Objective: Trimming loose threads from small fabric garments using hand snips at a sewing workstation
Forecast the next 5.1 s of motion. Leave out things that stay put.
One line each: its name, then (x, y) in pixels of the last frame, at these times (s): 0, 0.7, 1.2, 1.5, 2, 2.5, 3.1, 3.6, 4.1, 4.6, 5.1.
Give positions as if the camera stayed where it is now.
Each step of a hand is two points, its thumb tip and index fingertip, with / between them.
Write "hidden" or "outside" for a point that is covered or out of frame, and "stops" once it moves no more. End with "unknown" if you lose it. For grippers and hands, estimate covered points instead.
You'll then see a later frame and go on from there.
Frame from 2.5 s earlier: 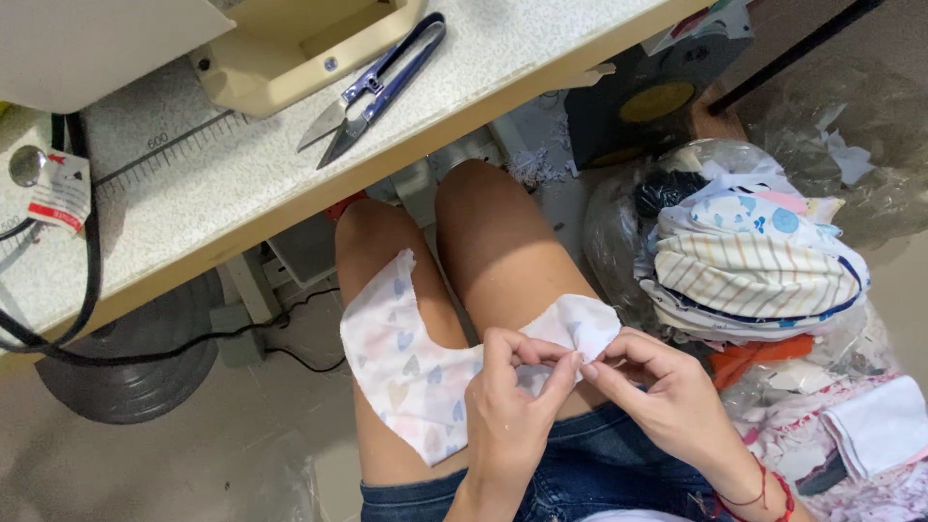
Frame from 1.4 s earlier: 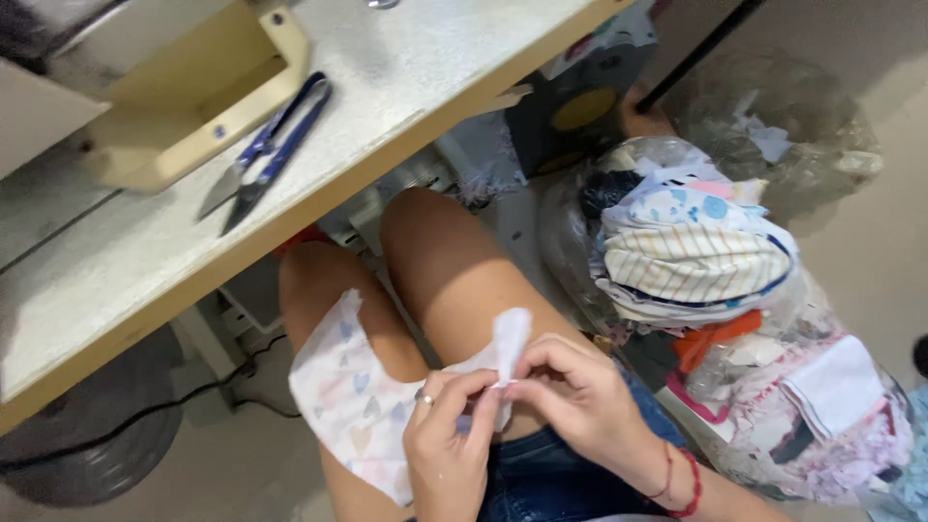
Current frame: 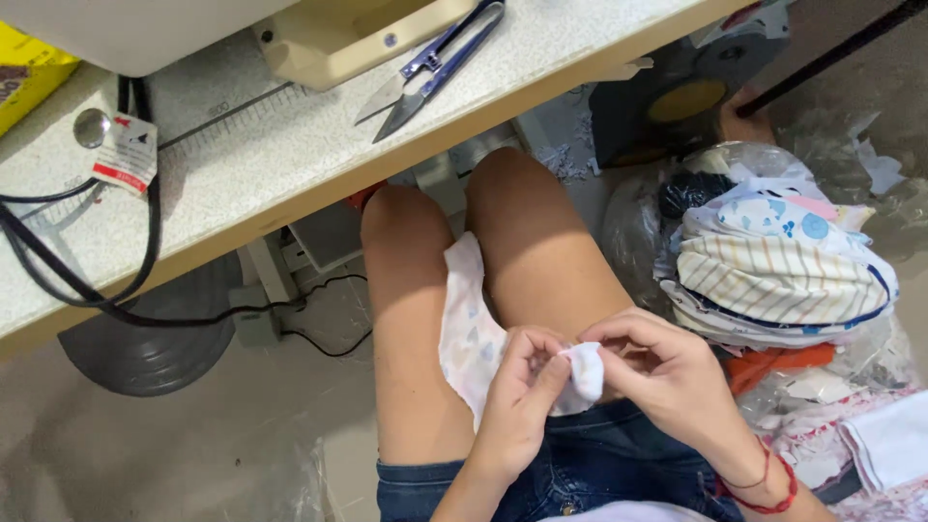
white heart-print fabric bib: (486, 357) (495, 353) (505, 339) (517, 347) (556, 368) (559, 373) (549, 363) (547, 337) (557, 337) (545, 340) (543, 380)
left hand: (563, 355)/(563, 358) (560, 379)/(558, 389) (551, 378)/(546, 384) (556, 381)/(558, 389) (549, 379)/(544, 390) (535, 369)/(535, 373) (518, 353)/(510, 353) (567, 372)/(512, 327) (537, 366)/(534, 366) (511, 362)/(517, 373) (492, 338)/(502, 352)
right hand: (591, 355)/(583, 347) (585, 385)/(574, 365) (583, 379)/(582, 382) (576, 375)/(579, 370) (573, 370)/(574, 368) (579, 383)/(578, 378) (603, 361)/(580, 352) (585, 351)/(588, 357) (626, 303)/(626, 320) (584, 349)/(574, 324) (575, 400)/(541, 393)

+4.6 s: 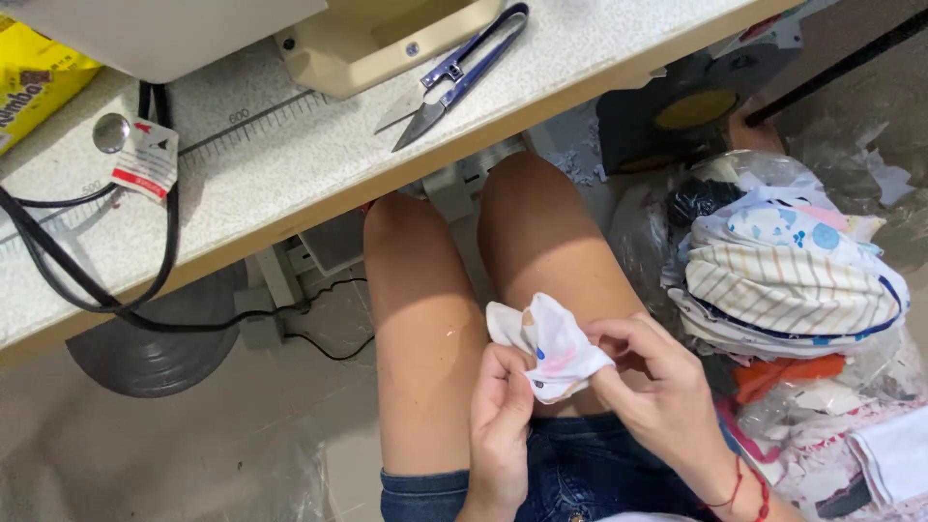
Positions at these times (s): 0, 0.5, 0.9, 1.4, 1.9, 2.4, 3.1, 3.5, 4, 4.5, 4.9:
white heart-print fabric bib: (554, 351) (551, 392) (555, 360) (566, 365) (571, 336) (573, 344) (585, 348) (587, 323) (601, 350) (580, 327) (576, 335)
left hand: (521, 373)/(526, 384) (500, 348)/(510, 362) (522, 352)/(521, 350) (564, 366)/(533, 348) (505, 343)/(486, 361) (540, 341)/(524, 330) (527, 350)/(532, 354) (469, 335)/(477, 338) (621, 361)/(580, 357) (592, 356)/(576, 357) (549, 334)/(557, 345)
right hand: (593, 360)/(583, 335) (586, 412)/(550, 405) (606, 341)/(594, 334) (599, 361)/(596, 363) (642, 324)/(644, 337) (621, 351)/(605, 332) (657, 338)/(647, 343) (712, 293)/(714, 294) (652, 339)/(646, 346) (631, 341)/(639, 321) (615, 335)/(613, 325)

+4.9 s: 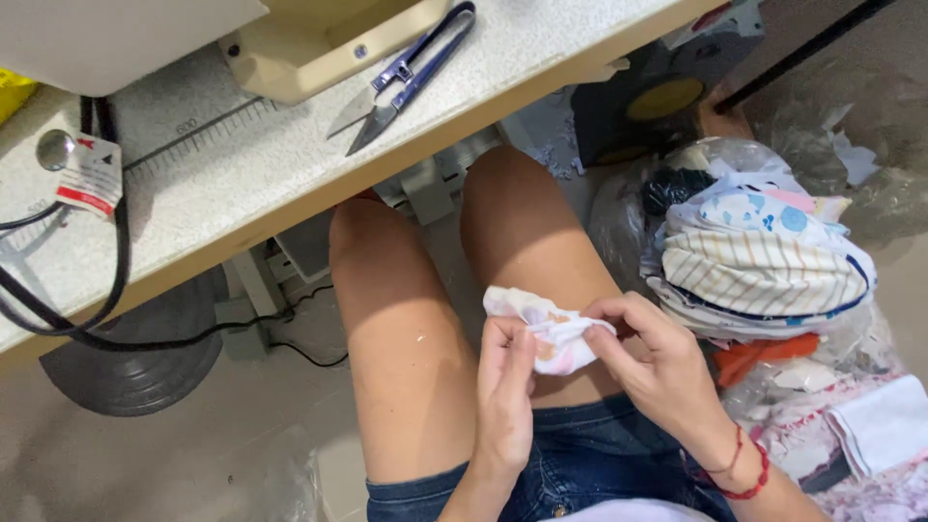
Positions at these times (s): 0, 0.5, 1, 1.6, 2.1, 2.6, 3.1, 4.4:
white heart-print fabric bib: (551, 334) (580, 362) (555, 333) (569, 345) (517, 323) (526, 361) (507, 350) (517, 331)
left hand: (523, 334)/(533, 344) (543, 351)/(542, 356) (542, 362)/(535, 360) (523, 356)/(529, 361) (481, 355)/(483, 350) (466, 365)/(475, 352) (464, 351)/(471, 353) (490, 359)/(477, 368)
right hand: (590, 331)/(587, 321) (587, 368)/(552, 334) (610, 348)/(583, 370) (616, 321)/(614, 314) (635, 296)/(646, 279) (554, 333)/(564, 349) (527, 369)/(525, 347) (530, 356)/(525, 318)

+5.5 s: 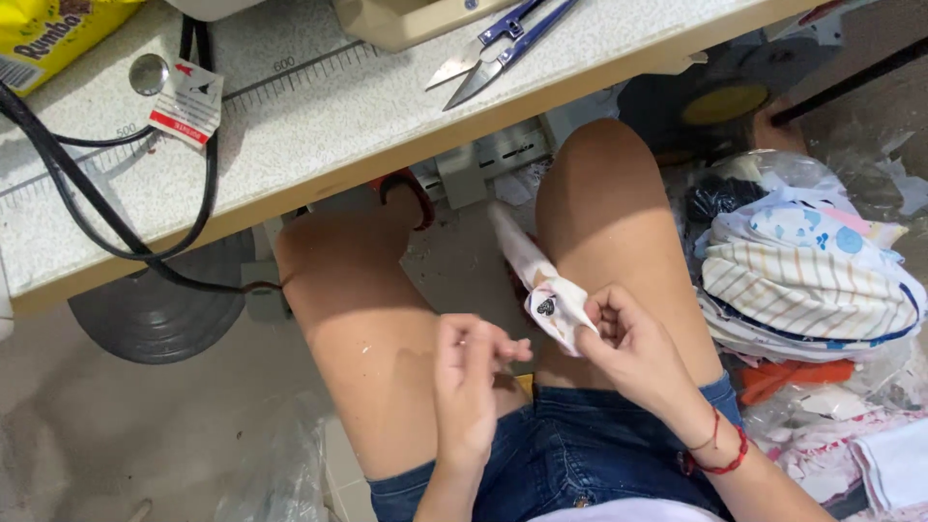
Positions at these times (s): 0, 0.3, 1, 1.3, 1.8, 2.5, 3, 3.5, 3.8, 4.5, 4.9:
white heart-print fabric bib: (551, 299) (536, 327) (533, 351) (556, 372) (550, 342) (518, 323) (518, 337) (540, 320) (537, 323) (532, 350) (555, 351)
left hand: (486, 324)/(490, 333) (542, 333)/(534, 339) (491, 322)/(504, 335) (524, 322)/(527, 334) (505, 349)/(524, 352) (442, 342)/(459, 347) (477, 339)/(494, 350) (545, 357)/(530, 369) (532, 350)/(526, 344) (504, 338)/(510, 344) (539, 362)/(517, 348)
right hand: (582, 334)/(589, 328) (559, 353)/(571, 351) (553, 370)/(549, 348) (572, 389)/(558, 357) (591, 356)/(566, 367) (646, 271)/(703, 212) (548, 345)/(563, 347) (558, 335)/(563, 339) (558, 345)/(563, 346) (544, 371)/(548, 355) (569, 363)/(576, 312)

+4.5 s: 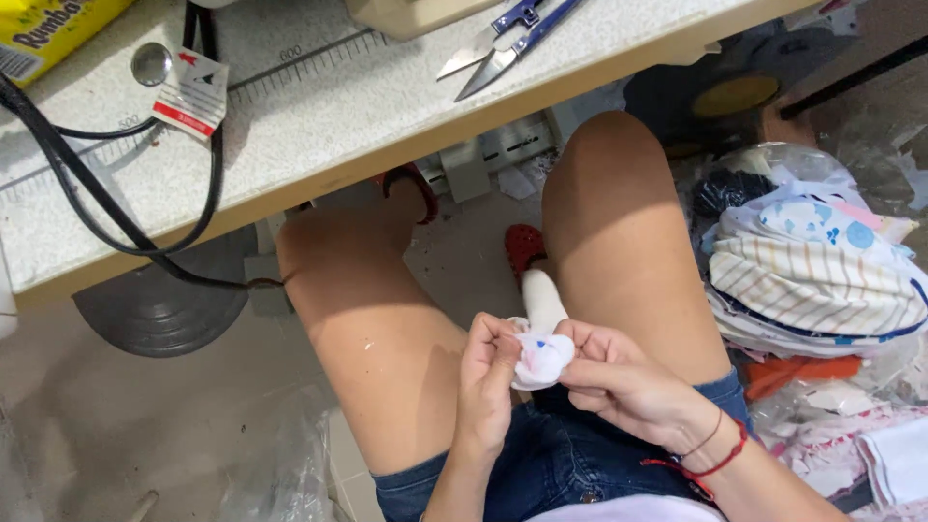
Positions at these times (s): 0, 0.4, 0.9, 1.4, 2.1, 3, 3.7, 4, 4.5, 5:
white heart-print fabric bib: (541, 351) (564, 352) (556, 375) (544, 332) (663, 331) (618, 326) (602, 335) (587, 334) (590, 337) (596, 339)
left hand: (512, 339)/(517, 345) (548, 364)/(525, 350) (542, 406)/(551, 378) (557, 357)/(536, 331) (591, 315)/(539, 257) (740, 378)/(726, 357) (700, 361)/(687, 361) (697, 351)/(691, 355) (674, 342)/(665, 351) (697, 381)/(709, 334)
right hand: (553, 373)/(557, 356) (579, 364)/(585, 312) (568, 359)/(585, 349) (573, 357)/(564, 349) (752, 330)/(731, 312) (764, 357)/(761, 334) (739, 336)/(730, 346) (703, 358)/(703, 349) (703, 368)/(691, 374) (718, 347)/(730, 319)

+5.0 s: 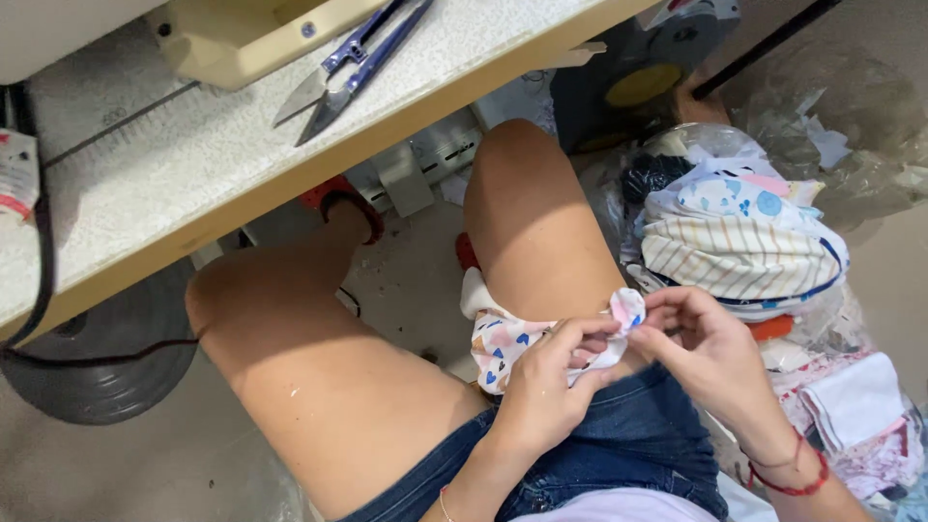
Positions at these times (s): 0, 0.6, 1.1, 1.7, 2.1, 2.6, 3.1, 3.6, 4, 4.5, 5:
white heart-print fabric bib: (519, 345) (566, 337) (563, 283) (587, 342) (545, 335) (545, 334) (540, 346) (527, 340) (545, 338) (567, 336) (564, 337)
left hand: (612, 374)/(617, 327) (523, 380)/(513, 386) (459, 342)/(463, 329) (629, 438)/(644, 405) (660, 338)/(667, 305) (642, 343)/(669, 295) (487, 319)/(481, 288) (471, 223)/(470, 228) (509, 257)/(504, 241) (511, 277)/(512, 276) (511, 285)/(521, 270)
right hand: (634, 335)/(643, 305) (686, 265)/(673, 263) (685, 212)/(678, 203) (675, 207)/(683, 185) (668, 202)/(672, 189) (648, 194)/(657, 184) (543, 360)/(544, 338) (542, 403)/(543, 352) (533, 239)/(531, 229) (574, 262)/(567, 238) (563, 277)/(574, 201)

